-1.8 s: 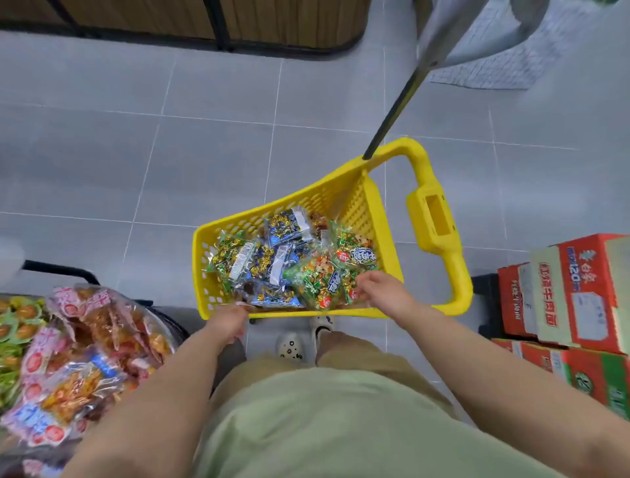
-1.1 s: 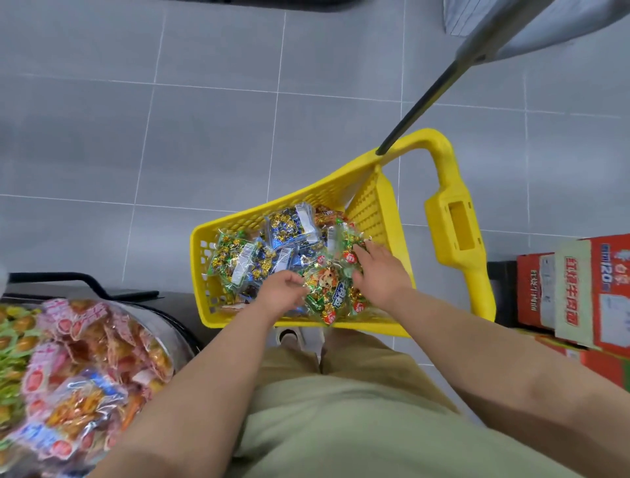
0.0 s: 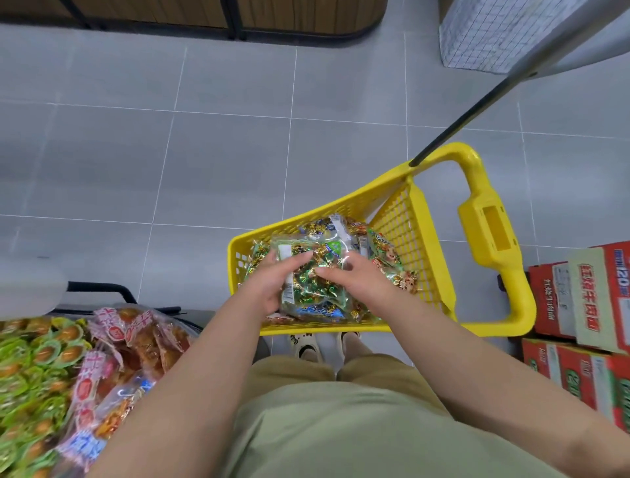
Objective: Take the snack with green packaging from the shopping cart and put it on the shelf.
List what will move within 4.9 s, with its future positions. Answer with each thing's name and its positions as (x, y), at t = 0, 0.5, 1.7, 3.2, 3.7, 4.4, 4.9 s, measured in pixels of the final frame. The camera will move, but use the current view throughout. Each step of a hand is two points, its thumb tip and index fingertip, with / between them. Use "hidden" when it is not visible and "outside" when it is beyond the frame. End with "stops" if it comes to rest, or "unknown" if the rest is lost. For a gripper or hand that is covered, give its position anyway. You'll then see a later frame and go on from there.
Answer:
green snack packet: (315, 276) (299, 290) (263, 441) outside outside outside outside
green snack packet: (379, 271) (368, 283) (296, 449) outside outside outside outside
left hand: (316, 252)/(284, 250) (302, 272)/(286, 270) (249, 441)/(249, 437) outside unknown
right hand: (318, 261)/(331, 261) (372, 301)/(399, 266) (272, 391)/(276, 355) outside outside outside outside

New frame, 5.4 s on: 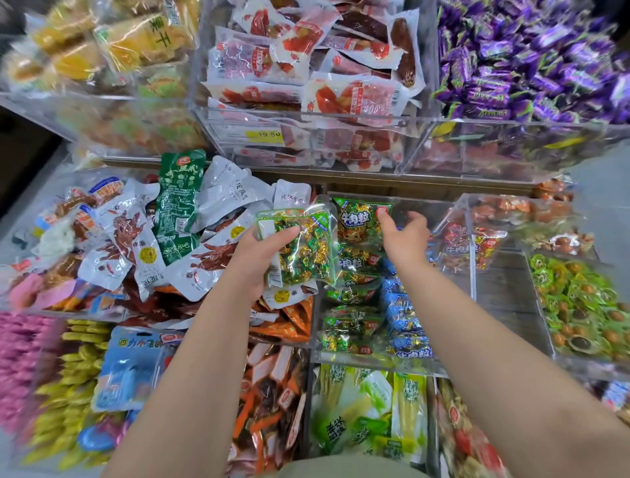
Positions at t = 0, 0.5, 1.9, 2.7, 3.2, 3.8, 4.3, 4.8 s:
green snack packet: hidden (298, 256) (278, 232) (314, 238) (382, 228) (360, 255) stops
green snack packet: (300, 245) (353, 246) (359, 230) (362, 236) hidden hidden hidden hidden
left hand: (299, 230)/(289, 220) (314, 209)/(284, 210) (274, 225)/(264, 213) (289, 228)/(301, 226) (311, 233)/(299, 217) (329, 269)/(296, 212) (332, 271)/(298, 215) (395, 350)/(404, 364)
right hand: (379, 209)/(406, 213) (369, 253)/(377, 252) (356, 233)/(398, 202) (377, 246)/(398, 226) (407, 236)/(413, 224) (354, 275)/(403, 225) (356, 265)/(409, 235) (426, 373)/(424, 370)

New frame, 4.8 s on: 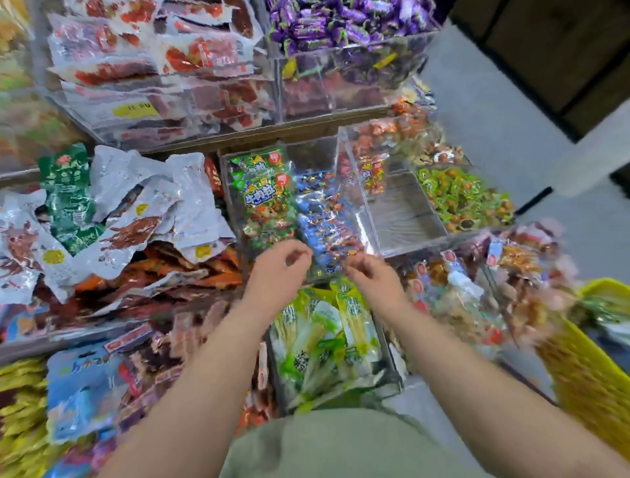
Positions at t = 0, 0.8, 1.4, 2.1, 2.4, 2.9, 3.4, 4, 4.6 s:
left hand: (308, 255)/(314, 259) outside (512, 450)/(510, 454) (575, 353)/(578, 359) (612, 336)/(613, 344) (629, 339)/outside outside outside outside
right hand: (344, 270)/(341, 268) outside outside outside outside outside outside outside outside

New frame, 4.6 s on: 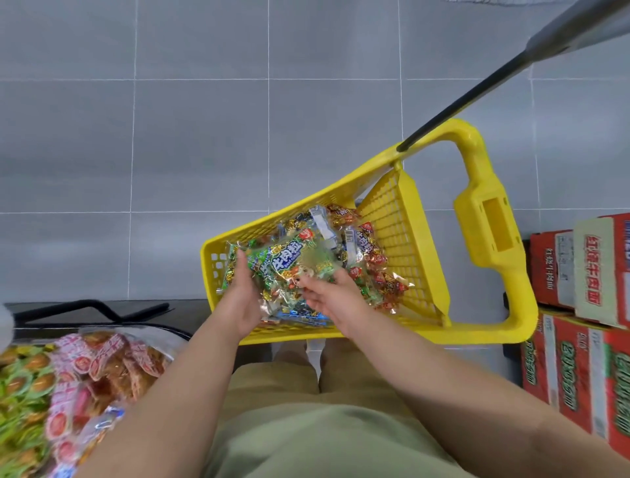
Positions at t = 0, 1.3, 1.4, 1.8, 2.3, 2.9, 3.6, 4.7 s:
green snack packet: (293, 262) (249, 321) (244, 351) outside outside outside outside outside
green snack packet: (362, 286) (321, 291) (304, 313) (285, 458) outside outside outside outside
left hand: (247, 249)/(256, 258) (243, 312)/(228, 315) (235, 346)/(214, 344) outside outside outside outside outside
right hand: (297, 279)/(320, 265) (336, 270)/(346, 247) (316, 276)/(315, 272) (275, 380)/(284, 386) outside outside outside outside

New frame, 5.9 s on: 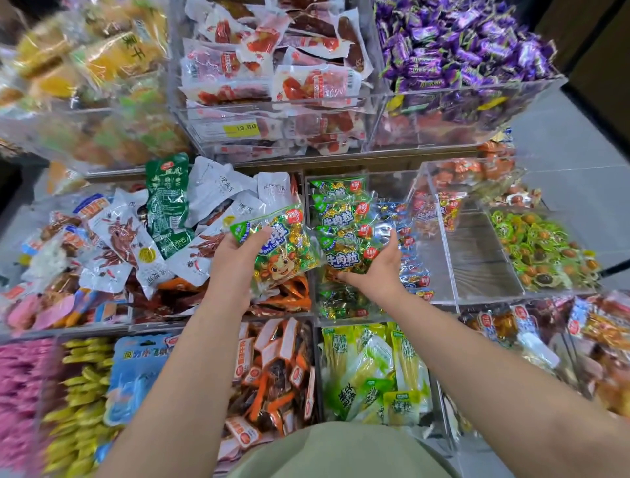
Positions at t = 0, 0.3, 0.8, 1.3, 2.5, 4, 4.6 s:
green snack packet: (281, 248) (301, 259) (351, 271) (412, 272) (348, 280) (348, 280) hidden
green snack packet: (349, 256) (354, 257) (351, 265) (348, 274) (346, 252) (346, 252) hidden
left hand: (267, 223)/(249, 221) (296, 240)/(284, 227) (342, 250)/(343, 248) (342, 271)/(339, 250) (350, 285)/(341, 206) (380, 448)/(381, 458) outside
right hand: (336, 271)/(392, 229) (340, 270)/(385, 239) (356, 272)/(361, 251) (412, 278)/(420, 266) (371, 204)/(367, 215) outside outside

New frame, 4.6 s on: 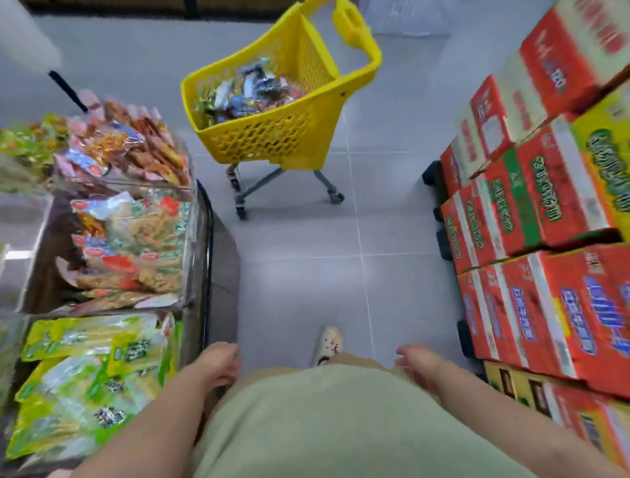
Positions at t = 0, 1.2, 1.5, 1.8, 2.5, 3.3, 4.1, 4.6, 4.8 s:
green snack packet: (213, 104) (213, 104) (213, 104) (213, 104) (217, 102) (259, 81) (254, 67) hidden hidden
green snack packet: hidden hidden hidden hidden hidden (210, 83) (206, 45) (261, 71) (270, 89)
left hand: (240, 349)/(241, 352) (225, 154)/(226, 159) (233, 112)/(237, 115) (234, 97)/(237, 106) (219, 96)/(195, 107) (204, 85)/(203, 88) (185, 46)/(189, 44) (207, 82)/(209, 91) (209, 108)/(197, 112)
right hand: (397, 351)/(396, 356) (341, 138)/(341, 142) (332, 89)/(332, 86) (322, 84)/(321, 85) (271, 88)/(272, 101) (256, 71)/(268, 85) (257, 61)/(258, 67) (264, 65)/(264, 73) (272, 77)/(284, 90)

